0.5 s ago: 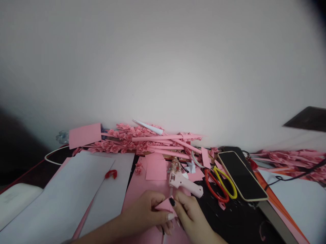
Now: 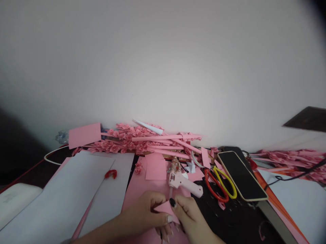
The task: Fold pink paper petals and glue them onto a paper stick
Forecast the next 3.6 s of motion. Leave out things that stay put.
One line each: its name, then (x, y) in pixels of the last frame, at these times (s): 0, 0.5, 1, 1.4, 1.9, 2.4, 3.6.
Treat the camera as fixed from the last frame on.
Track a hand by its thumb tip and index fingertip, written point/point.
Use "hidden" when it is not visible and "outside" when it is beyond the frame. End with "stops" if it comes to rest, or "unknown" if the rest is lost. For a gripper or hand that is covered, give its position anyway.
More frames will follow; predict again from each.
small folded pink paper: (167, 210) (168, 201) (169, 194) (170, 195) (169, 201) (165, 197) (168, 202)
left hand: (174, 218)/(172, 220) (172, 204)/(167, 207) (172, 200)/(164, 207) (171, 201)/(164, 212) (171, 202)/(169, 211) (168, 192)/(163, 202) (173, 211)/(171, 194)
right hand: (171, 200)/(175, 220) (174, 193)/(179, 209) (176, 194)/(173, 187) (179, 196)/(172, 184) (173, 197)/(170, 197) (178, 200)/(165, 195) (173, 198)/(174, 210)

